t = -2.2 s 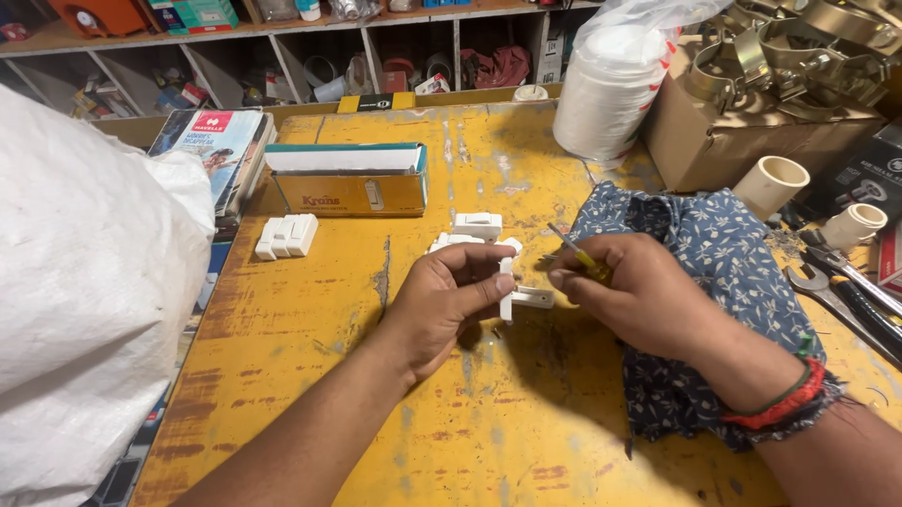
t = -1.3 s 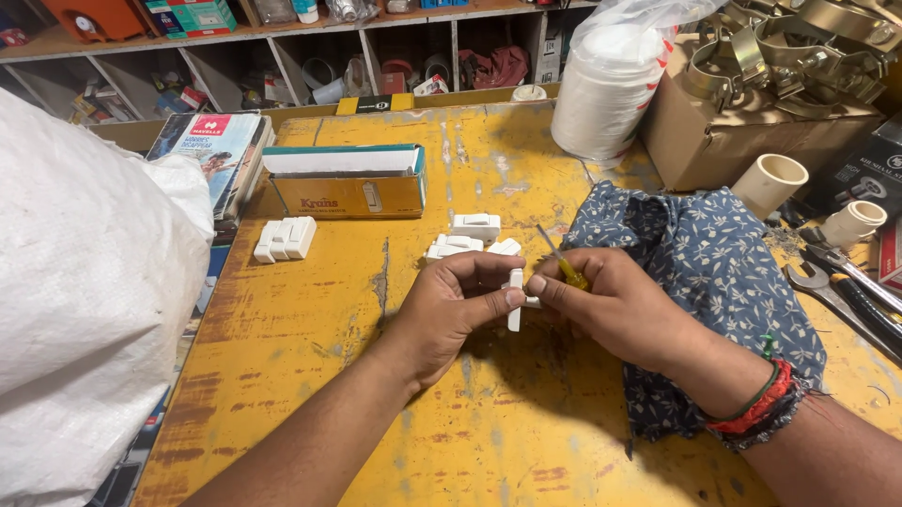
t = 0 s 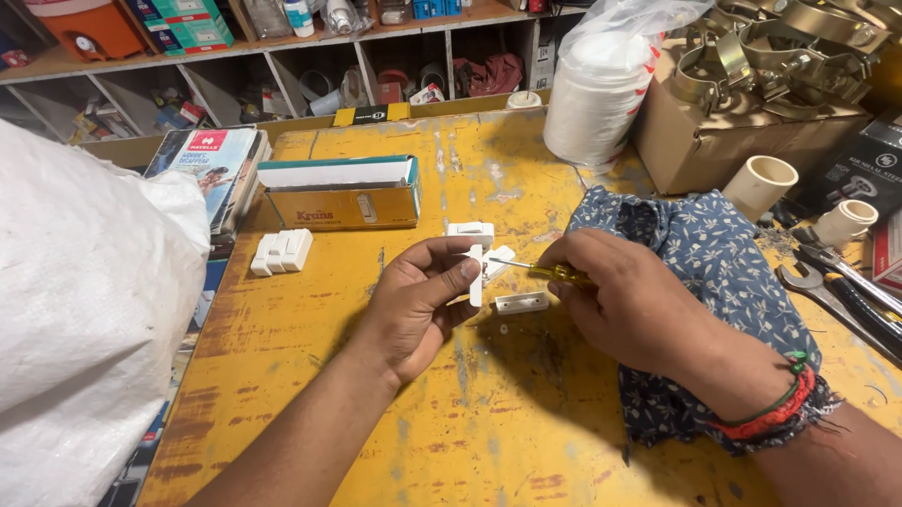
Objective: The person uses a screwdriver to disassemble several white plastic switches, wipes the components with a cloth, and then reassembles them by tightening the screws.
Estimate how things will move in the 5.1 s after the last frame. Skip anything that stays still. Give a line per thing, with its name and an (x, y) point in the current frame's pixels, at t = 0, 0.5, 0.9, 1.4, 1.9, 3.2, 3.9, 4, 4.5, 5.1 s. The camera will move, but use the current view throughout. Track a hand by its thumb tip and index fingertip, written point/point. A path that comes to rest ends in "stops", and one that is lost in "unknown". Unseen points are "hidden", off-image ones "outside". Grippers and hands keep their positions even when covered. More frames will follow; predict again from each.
yellow-handled screwdriver: (544, 272) (542, 272) (540, 269) (539, 271) (538, 270) (542, 277) (553, 256) (567, 259) (560, 324) (595, 270)
white plastic switch body: (476, 276) (474, 273) (474, 273) (472, 274) (472, 273) (469, 270) (453, 257) (450, 257) (455, 260) (507, 298)
left hand: (471, 266)/(471, 248) (469, 263)/(471, 246) (469, 262)/(473, 247) (467, 261)/(474, 248) (466, 261)/(473, 249) (463, 258)/(470, 248) (446, 249)/(451, 229) (437, 246)/(444, 227) (443, 247)/(452, 231) (501, 290)/(505, 266)
right hand: (561, 291)/(549, 262) (568, 293)/(547, 265) (564, 286)/(544, 264) (556, 284)/(549, 265) (558, 280)/(552, 267) (555, 294)/(546, 275) (563, 283)/(559, 257) (564, 285)/(563, 262) (557, 335)/(543, 317) (546, 287)/(550, 284)

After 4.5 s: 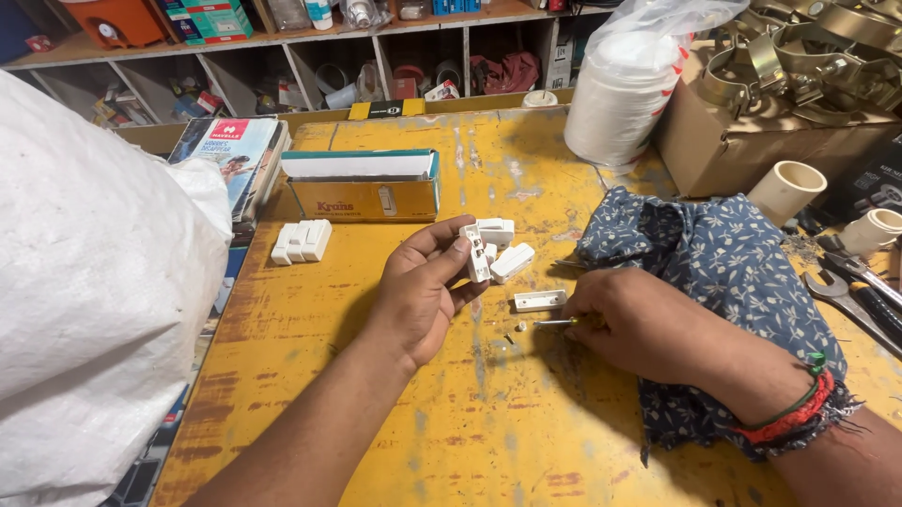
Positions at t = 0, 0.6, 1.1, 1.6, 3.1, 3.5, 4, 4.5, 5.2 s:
yellow-handled screwdriver: (578, 321) (616, 269) (607, 285) (602, 292) (596, 292) (587, 289) (579, 288) (590, 290) (571, 278)
white plastic switch body: (475, 253) (528, 292) (534, 298) (533, 301) (533, 300) (533, 301) (530, 300) (530, 292) (483, 265)
left hand: (464, 241)/(473, 225) (522, 284)/(526, 261) (530, 289)/(534, 266) (534, 296)/(538, 271) (532, 292)/(536, 268) (533, 294)/(537, 268) (532, 296)/(534, 268) (532, 293)/(536, 263) (480, 247)/(497, 235)
right hand: (575, 332)/(561, 314) (566, 284)/(571, 280) (560, 298)/(562, 289) (559, 304)/(566, 290) (558, 285)/(555, 289) (553, 291)/(555, 295) (554, 292)/(556, 293) (552, 286)/(557, 292) (570, 292)/(565, 268)

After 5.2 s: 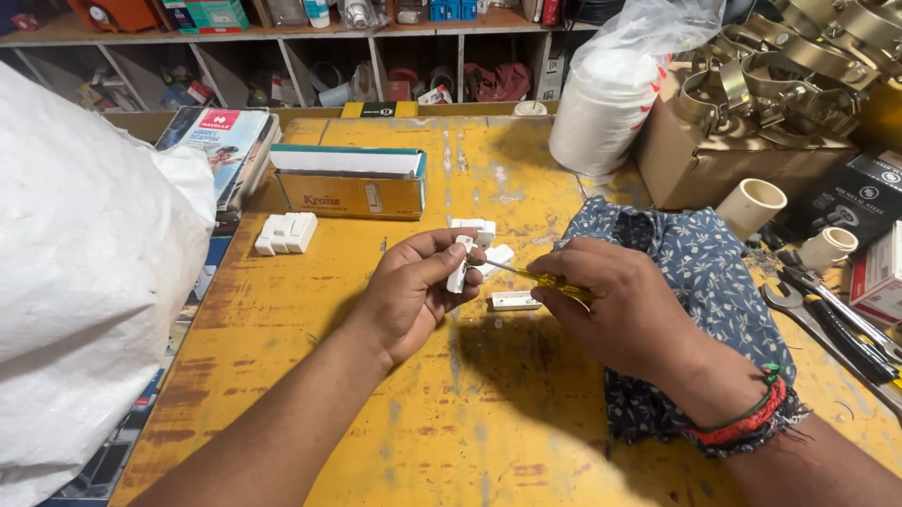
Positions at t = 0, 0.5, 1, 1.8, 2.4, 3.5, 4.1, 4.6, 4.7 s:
yellow-handled screwdriver: (543, 280) (539, 280) (539, 280) (534, 275) (530, 319) (566, 258) (564, 259) (560, 265) (556, 268)
white plastic switch body: (459, 265) (462, 268) (462, 266) (452, 248) (453, 249) (507, 284) stops
left hand: (458, 247)/(475, 237) (463, 249)/(480, 239) (466, 251)/(483, 237) (447, 235)/(458, 220) (442, 242)/(456, 218) (504, 283)/(510, 252) stops
right hand: (542, 294)/(537, 270) (538, 295)/(534, 272) (535, 292)/(534, 275) (540, 299)/(531, 270) (539, 334)/(531, 317) (535, 280)/(523, 275) (531, 279)/(520, 276) (529, 281)/(515, 279) (528, 282)/(517, 286)

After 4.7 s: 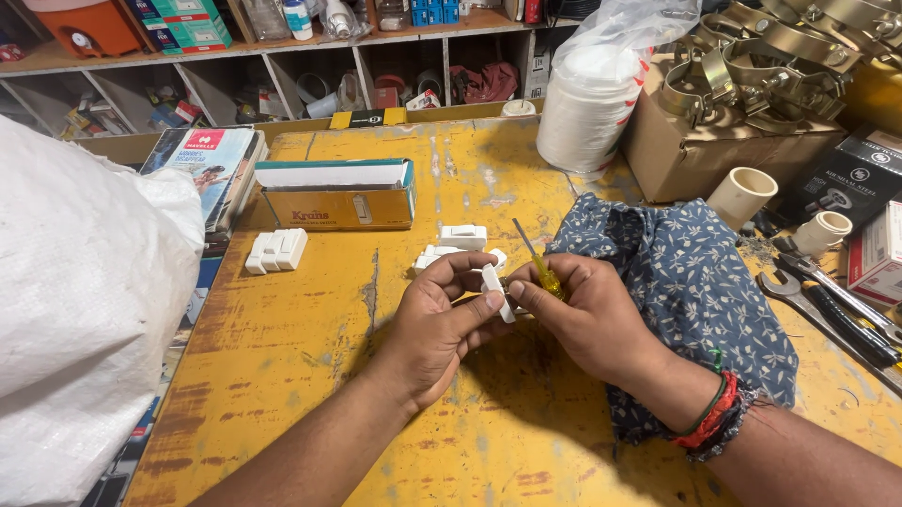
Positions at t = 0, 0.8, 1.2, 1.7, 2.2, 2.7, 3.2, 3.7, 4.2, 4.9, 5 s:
yellow-handled screwdriver: (544, 272) (529, 283) (532, 280) (532, 279) (531, 280) (537, 281) (534, 285) (533, 286) (527, 289) stops
white plastic switch body: (498, 293) (445, 257) (455, 264) (455, 264) (455, 265) (453, 262) (455, 264) stops
left hand: (496, 294)/(492, 262) (439, 251)/(450, 223) (450, 256)/(462, 233) (445, 256)/(464, 236) (450, 258)/(462, 239) (445, 254)/(462, 236) (446, 256)/(463, 237) (452, 258)/(466, 237) (456, 260)/(468, 237) stops
right hand: (517, 288)/(506, 292) (531, 290)/(533, 275) (530, 298)/(529, 271) (534, 292)/(531, 272) (536, 295)/(529, 273) (535, 296)/(534, 275) (532, 302)/(530, 278) (532, 302)/(527, 280) (530, 292)/(525, 286) (530, 288)/(522, 292) (524, 296)/(521, 293)

